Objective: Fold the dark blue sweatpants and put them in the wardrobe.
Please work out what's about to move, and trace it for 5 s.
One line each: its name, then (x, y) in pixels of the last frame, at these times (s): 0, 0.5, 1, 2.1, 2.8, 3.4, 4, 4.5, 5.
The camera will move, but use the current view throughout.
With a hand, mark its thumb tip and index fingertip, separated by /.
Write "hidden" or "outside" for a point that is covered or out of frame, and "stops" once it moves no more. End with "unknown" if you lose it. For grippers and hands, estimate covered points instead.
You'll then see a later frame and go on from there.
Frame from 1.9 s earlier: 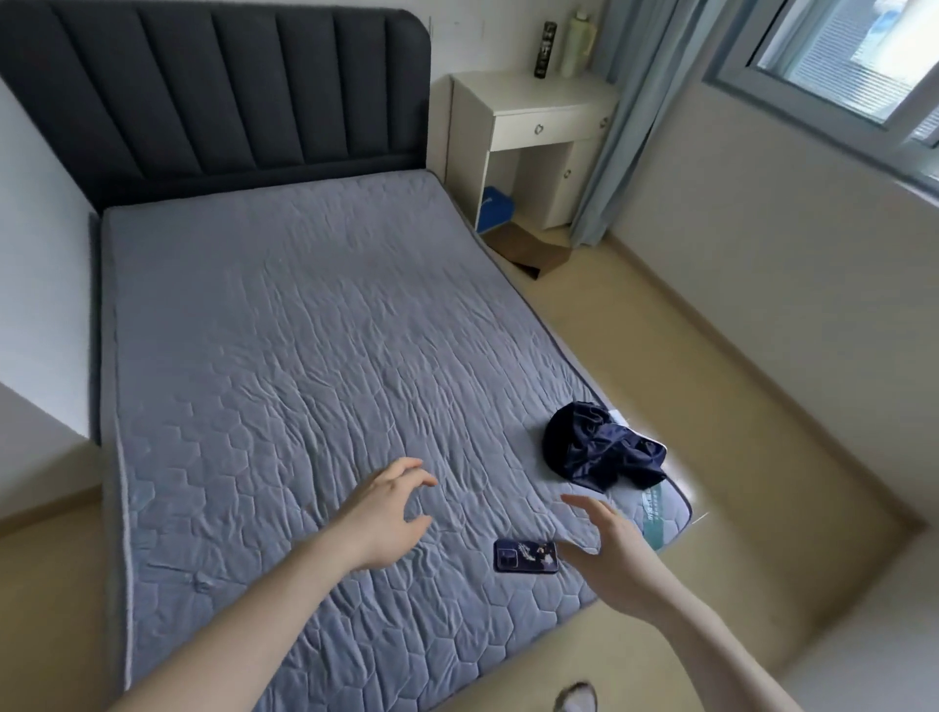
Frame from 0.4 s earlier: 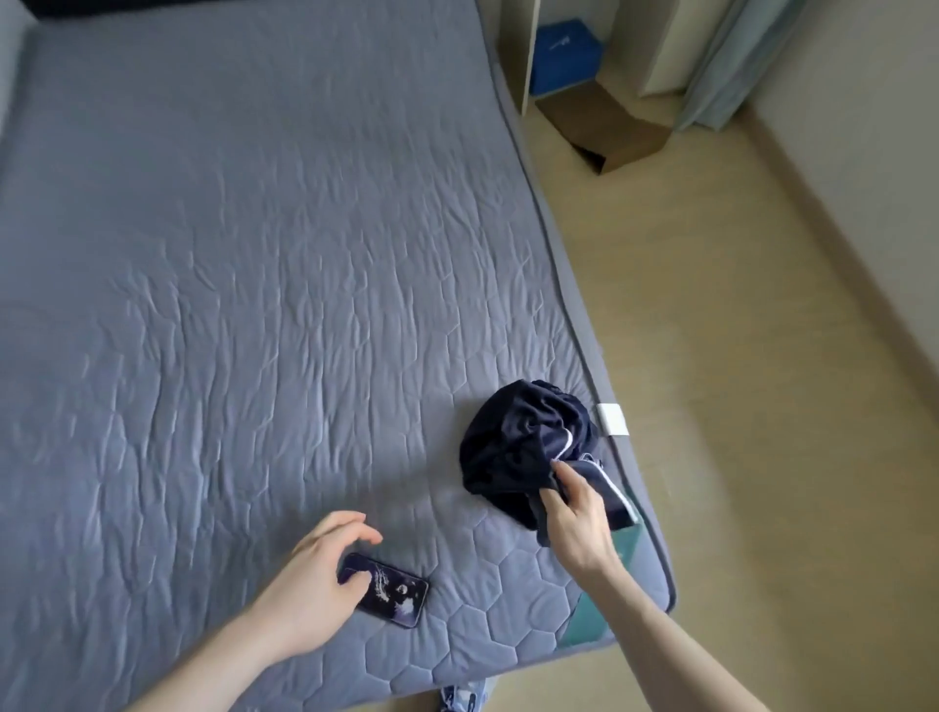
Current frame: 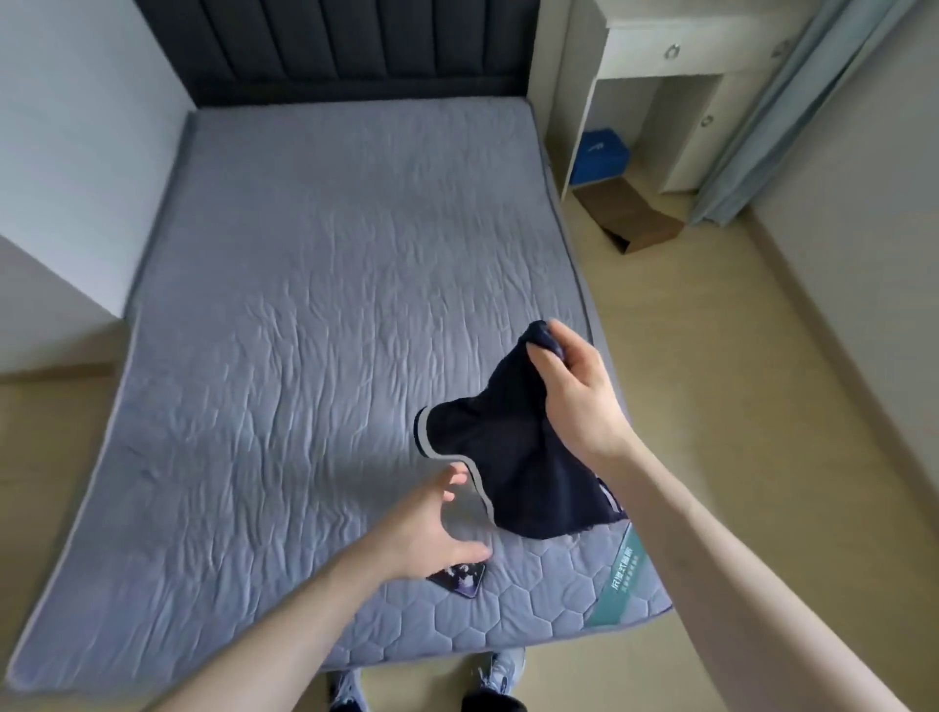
dark blue sweatpants with white stripes: (521, 448) (109, 440) (183, 473) (306, 506) (301, 546) (207, 245) outside (174, 311) (276, 466)
left hand: (492, 553)/(468, 476) outside/(23, 412) (52, 314)/(79, 330) (274, 488)/(278, 492) (275, 551)/(271, 549) (52, 147)/(41, 148) outside (102, 398)/(92, 392) (231, 601)/(242, 593)
right hand: (536, 350)/(556, 367) (138, 301)/(131, 330) (256, 419)/(268, 394) (360, 532)/(351, 537) (353, 544)/(359, 544) (244, 140)/(253, 145) outside (264, 352)/(258, 355) (352, 558)/(348, 557)

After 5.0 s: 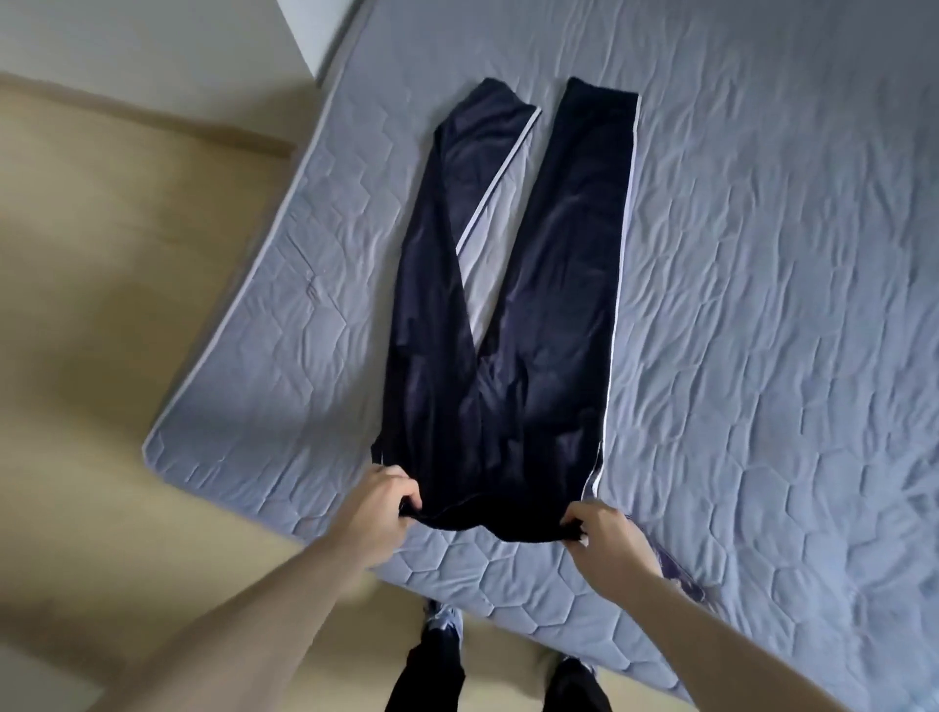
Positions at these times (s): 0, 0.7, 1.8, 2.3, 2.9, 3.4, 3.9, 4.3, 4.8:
dark blue sweatpants with white stripes: (506, 360) (509, 372) (543, 355) (538, 371) (562, 363) (551, 350) (547, 323) (562, 302) (565, 317)
left hand: (400, 513)/(416, 510) (412, 565)/(405, 564) (512, 577)/(534, 565) (508, 311)/(491, 296) (566, 253)/(562, 248) (575, 279)/(562, 266) (554, 233)/(553, 228) (606, 157)/(628, 134) (591, 265)/(570, 241)
right hand: (571, 533)/(564, 528) (546, 608)/(535, 591) (625, 548)/(612, 539) (544, 445)/(562, 433) (576, 463)/(581, 473) (633, 399)/(665, 370) (597, 393)/(686, 361) stops

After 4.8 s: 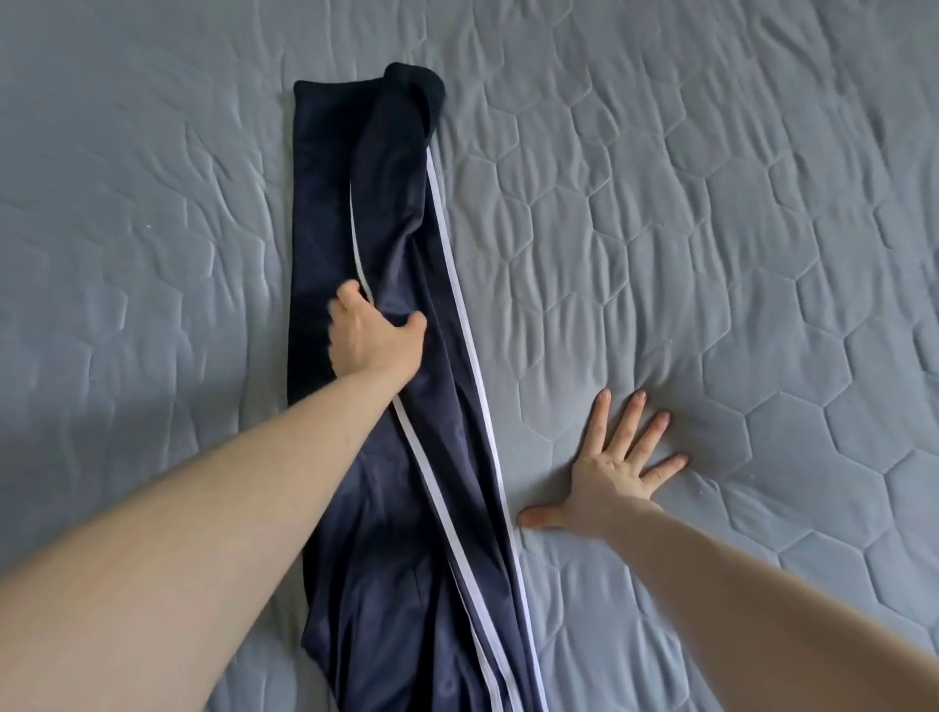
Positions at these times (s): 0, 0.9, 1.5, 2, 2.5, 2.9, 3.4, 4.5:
dark blue sweatpants with white stripes: (411, 411) (425, 523) (397, 473) (392, 411) (376, 359) (405, 352) (387, 382) (398, 537)
left hand: (411, 315)/(364, 292) (515, 427)/(525, 423) (313, 409)/(307, 435) (329, 394)/(228, 367) (325, 385)/(217, 362) (331, 384)/(224, 357) (331, 383)/(223, 358) outside
right hand: (504, 520)/(618, 397) (591, 544)/(595, 499) (461, 433)/(504, 383) (328, 297)/(389, 236) (360, 182)/(346, 180) (415, 170)/(432, 169) (370, 252)/(429, 236) outside

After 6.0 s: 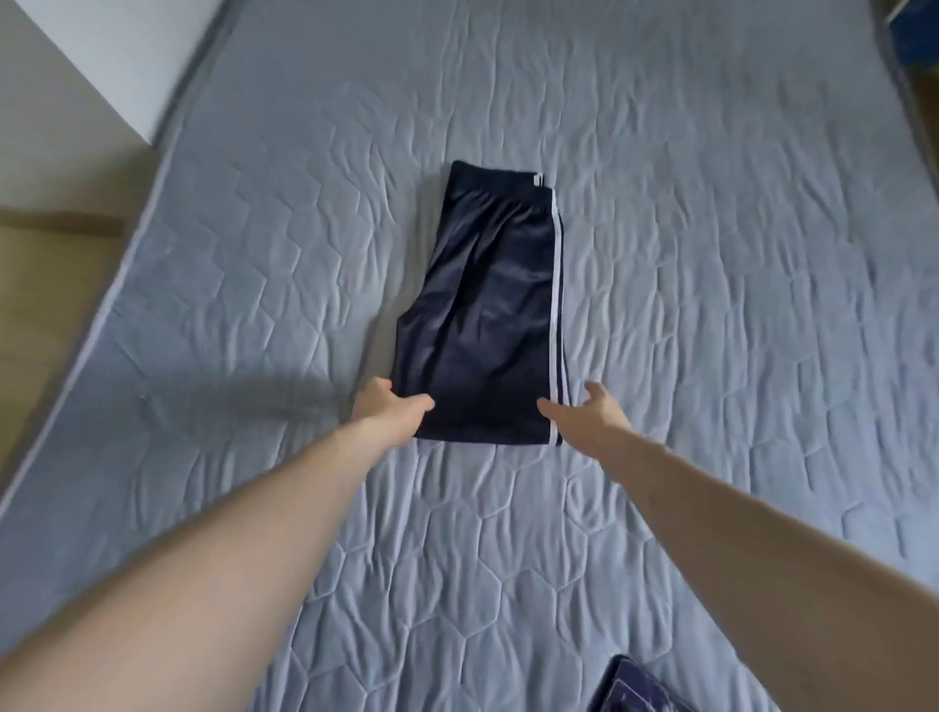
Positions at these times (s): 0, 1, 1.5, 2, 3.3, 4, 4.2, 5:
dark blue sweatpants with white stripes: (487, 316) outside (451, 564) (464, 552) hidden hidden hidden hidden
left hand: (432, 399)/(399, 396) outside (401, 467)/(397, 487) (441, 523)/(421, 527) unknown
right hand: (541, 399)/(588, 381) outside (540, 474)/(546, 493) (510, 531)/(527, 516) unknown

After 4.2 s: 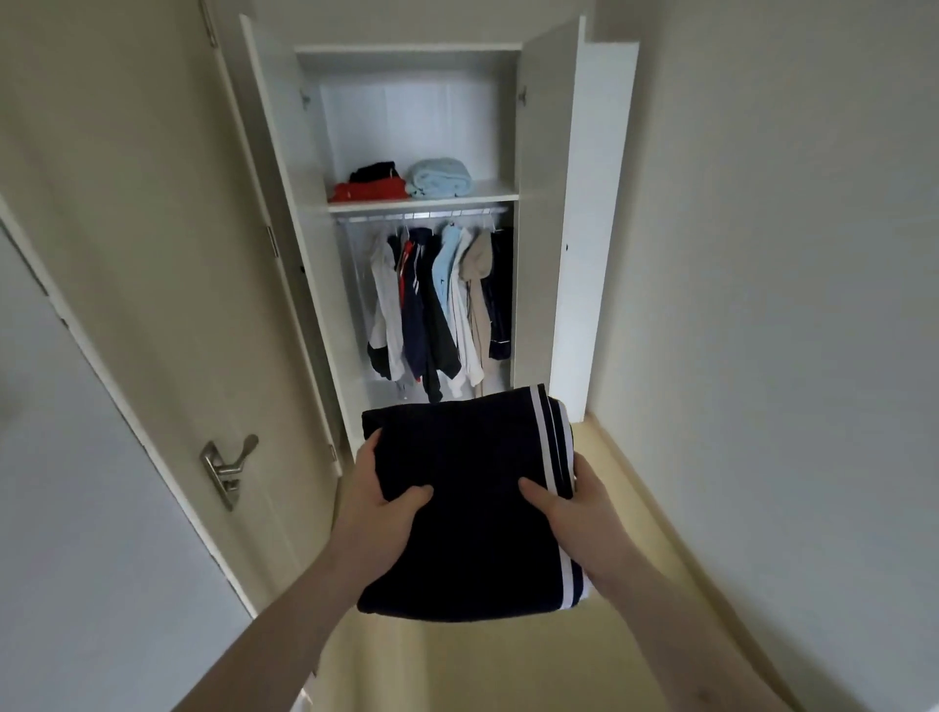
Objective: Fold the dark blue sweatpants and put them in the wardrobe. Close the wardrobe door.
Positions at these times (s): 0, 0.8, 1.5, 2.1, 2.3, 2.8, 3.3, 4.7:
dark blue sweatpants with white stripes: (469, 506) (441, 264) (457, 174) (449, 143) (445, 136) (442, 138) (438, 163) (446, 154)
left hand: (425, 485)/(388, 425) (417, 248)/(396, 222) (441, 162)/(425, 144) (432, 134)/(434, 127) (430, 125)/(430, 123) (427, 125)/(426, 125) (419, 164)/(419, 169) (381, 200)/(385, 182)
right hand: (522, 480)/(537, 450) (467, 252)/(479, 241) (477, 166)/(482, 158) (466, 137)/(472, 134) (463, 132)/(469, 129) (455, 136)/(459, 138) (449, 165)/(457, 171) (425, 191)/(421, 179)

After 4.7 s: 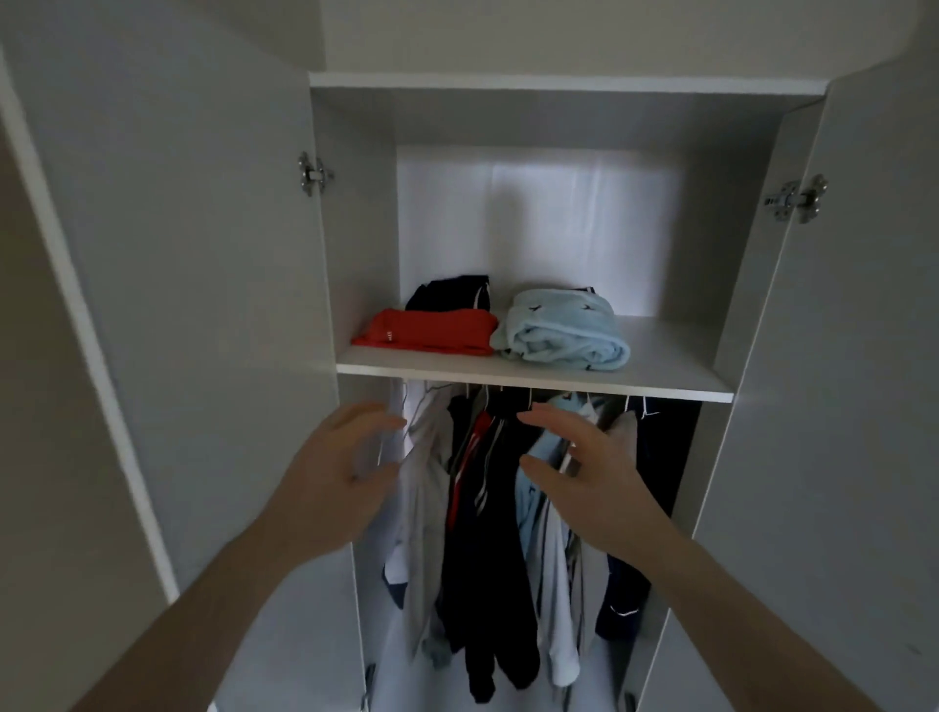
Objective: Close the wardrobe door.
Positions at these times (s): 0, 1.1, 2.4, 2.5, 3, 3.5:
white left wardrobe door: (205, 367) (287, 466) (417, 348) stops
white right wardrobe door: (829, 426) (829, 426) (711, 394) (694, 385) (667, 380) (660, 376)
left hand: (389, 461)/(409, 417) (245, 466)/(225, 467) (488, 441)/(498, 378) (478, 441)/(492, 378) (454, 434)/(478, 378) (459, 431)/(480, 379)
right hand: (525, 458)/(520, 415) (930, 630)/outside (646, 476)/(707, 430) (614, 457)/(679, 415) (546, 437)/(584, 378) (544, 427)/(569, 366)

